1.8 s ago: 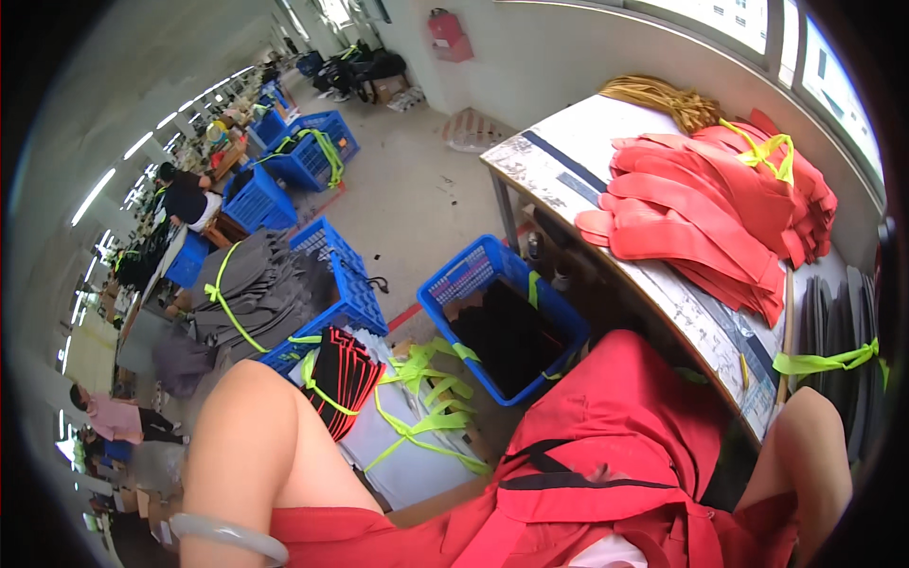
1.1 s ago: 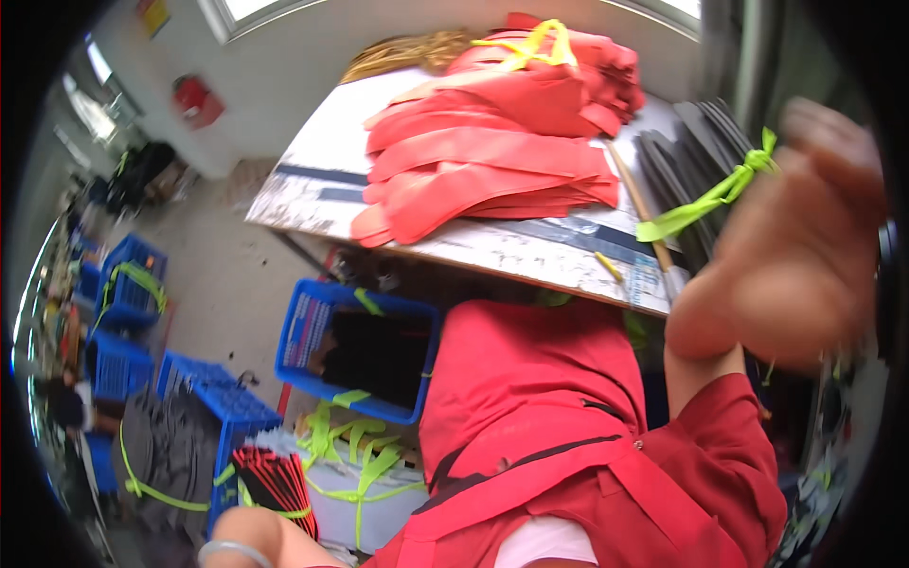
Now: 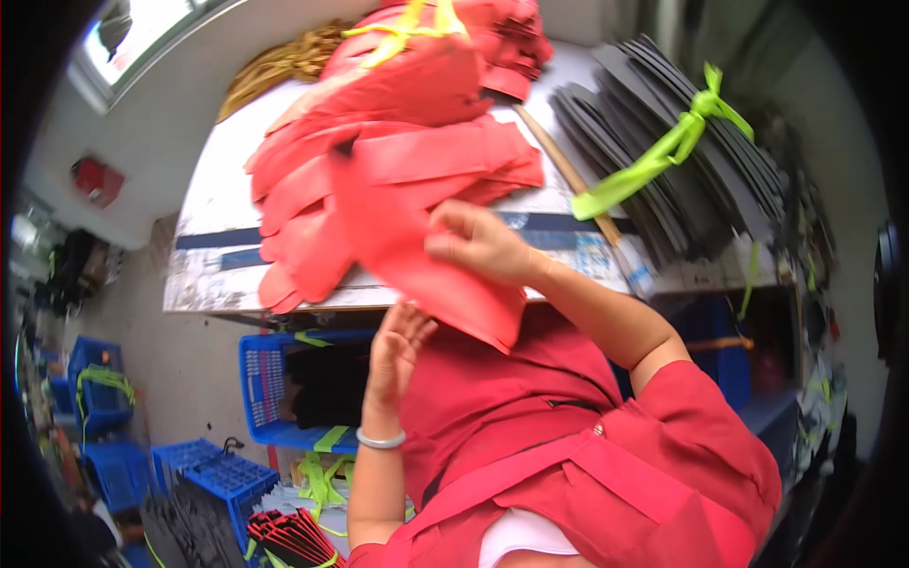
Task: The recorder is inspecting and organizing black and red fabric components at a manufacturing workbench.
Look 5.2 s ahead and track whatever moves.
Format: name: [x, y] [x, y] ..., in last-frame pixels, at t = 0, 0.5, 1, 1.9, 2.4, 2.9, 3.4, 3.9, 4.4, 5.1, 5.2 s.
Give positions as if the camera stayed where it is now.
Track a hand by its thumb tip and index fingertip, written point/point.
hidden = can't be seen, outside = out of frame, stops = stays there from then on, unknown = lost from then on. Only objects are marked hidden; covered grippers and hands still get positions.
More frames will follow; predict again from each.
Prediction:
red and black fabric strap sleeve: [412, 256] [503, 302] [512, 310] [487, 309] [481, 300] [445, 293] [385, 318] [399, 320] [446, 324] [449, 338] [449, 338]
gray foam padding strip: hidden hidden hidden [647, 191] [445, 347] [530, 359] [489, 377] [497, 385] [492, 384] [488, 394] [489, 398]
left hand: [381, 331]/[410, 296] [354, 289]/[397, 267] [413, 265]/[394, 248] [371, 262]/[370, 246] [358, 264]/[362, 257] [382, 301]/[383, 281] [349, 356]/[368, 331] [362, 363]/[381, 333] [394, 356]/[406, 348] [401, 383]/[411, 372] [406, 389]/[414, 375]
right hand: [429, 250]/[428, 237] [555, 323]/[545, 327] [565, 326]/[565, 308] [668, 265]/[662, 256] [555, 377]/[542, 363] [464, 342]/[454, 311] [395, 343]/[412, 322] [398, 352]/[412, 337] [402, 378]/[416, 363] [404, 394]/[423, 382] [407, 399]/[425, 388]

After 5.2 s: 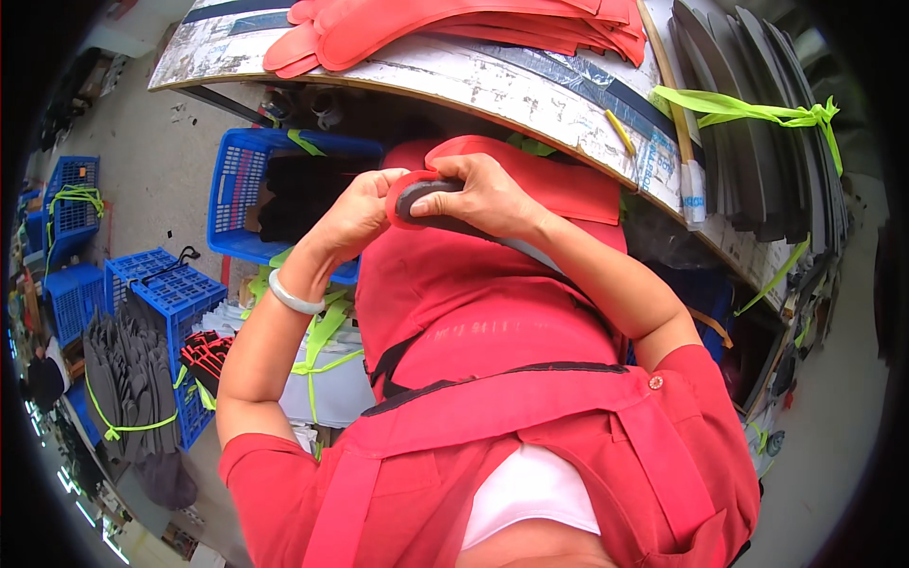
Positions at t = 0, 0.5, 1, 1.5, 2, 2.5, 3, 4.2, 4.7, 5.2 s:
red and black fabric strap sleeve: [497, 153] [482, 151] [439, 152] [357, 125] [360, 151] [371, 147] [372, 147] [351, 146] [348, 139] [357, 146]
gray foam padding strip: [514, 244] [502, 252] [505, 242] [517, 256] [491, 234] [439, 207] [511, 256] [504, 253] [501, 259] [492, 247]
left hand: [417, 195]/[432, 184] [408, 187]/[418, 193] [430, 174]/[431, 169] [326, 195]/[354, 74] [391, 128]/[423, 115] [395, 133]/[416, 128] [402, 131]/[419, 134] [410, 144]/[421, 136] stops
right hand: [416, 206]/[441, 203] [420, 209]/[422, 211] [446, 185]/[453, 180] [392, 160]/[378, 130] [415, 136]/[415, 74] [440, 220]/[415, 174] [437, 207]/[419, 186] [438, 211]/[419, 181] [438, 217]/[418, 190] [439, 207]/[428, 191]

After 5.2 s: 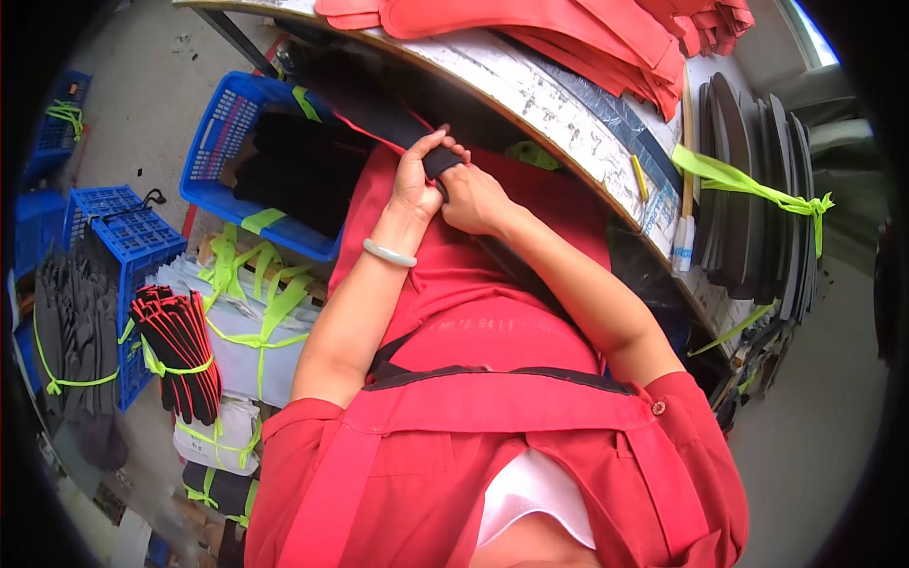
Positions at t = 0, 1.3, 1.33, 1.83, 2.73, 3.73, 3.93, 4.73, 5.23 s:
red and black fabric strap sleeve: [386, 121] [387, 111] [388, 110] [392, 112] [387, 106] [394, 100] [400, 108] [403, 108] [414, 110]
gray foam padding strip: [497, 256] [444, 194] [495, 248] [504, 261] [498, 251] [447, 191] [456, 205] [455, 209] [441, 184]
right hand: [454, 204]/[444, 186] [454, 202]/[440, 175] [451, 197]/[439, 173] [462, 211]/[444, 181] [454, 199]/[439, 172] [460, 204]/[438, 167] [471, 219]/[449, 184] [467, 225]/[448, 187] [453, 200]/[440, 168]

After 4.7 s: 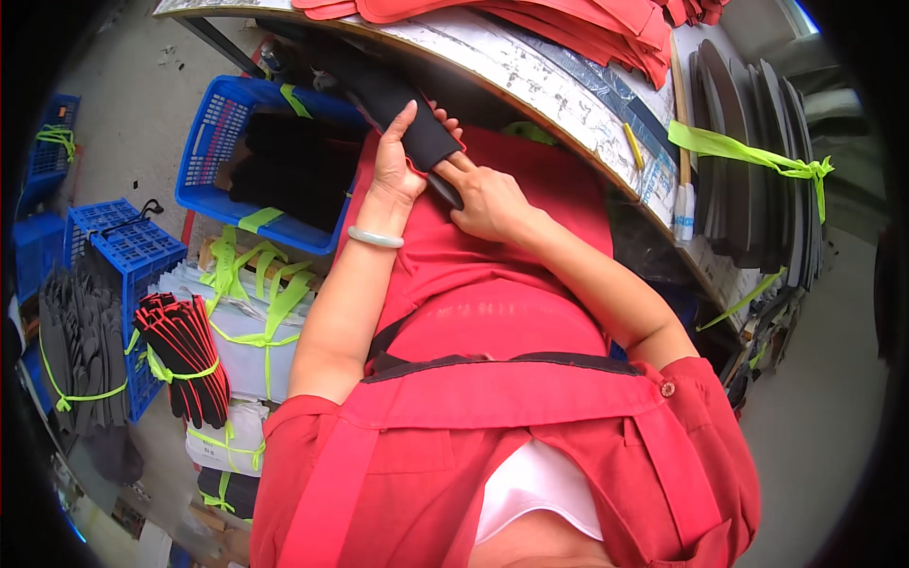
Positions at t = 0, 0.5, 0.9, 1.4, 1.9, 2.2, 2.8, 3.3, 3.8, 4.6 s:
red and black fabric strap sleeve: [384, 94] [395, 95] [385, 105] [390, 99] [382, 99] [389, 100] [328, 97] [457, 34] [494, 35] [322, 93]
gray foam padding strip: [445, 190] [429, 167] [423, 171] [423, 177] [419, 170] [418, 162] hidden hidden hidden hidden
left hand: [410, 105]/[431, 108] [427, 107]/[445, 111] [413, 104]/[426, 107] [413, 110]/[434, 113] [418, 111]/[427, 110] [422, 117]/[440, 115] [385, 130]/[391, 120] [480, 170]/[489, 172] [478, 147]/[486, 166] [378, 136]/[385, 133]
right hand: [459, 205]/[436, 168] [443, 181]/[427, 151] [438, 183]/[438, 169] [440, 172]/[421, 150] [437, 163]/[427, 158] [446, 168]/[425, 150] [421, 190]/[407, 189] [443, 73]/[407, 92] [477, 47]/[450, 55] [434, 213]/[430, 190]

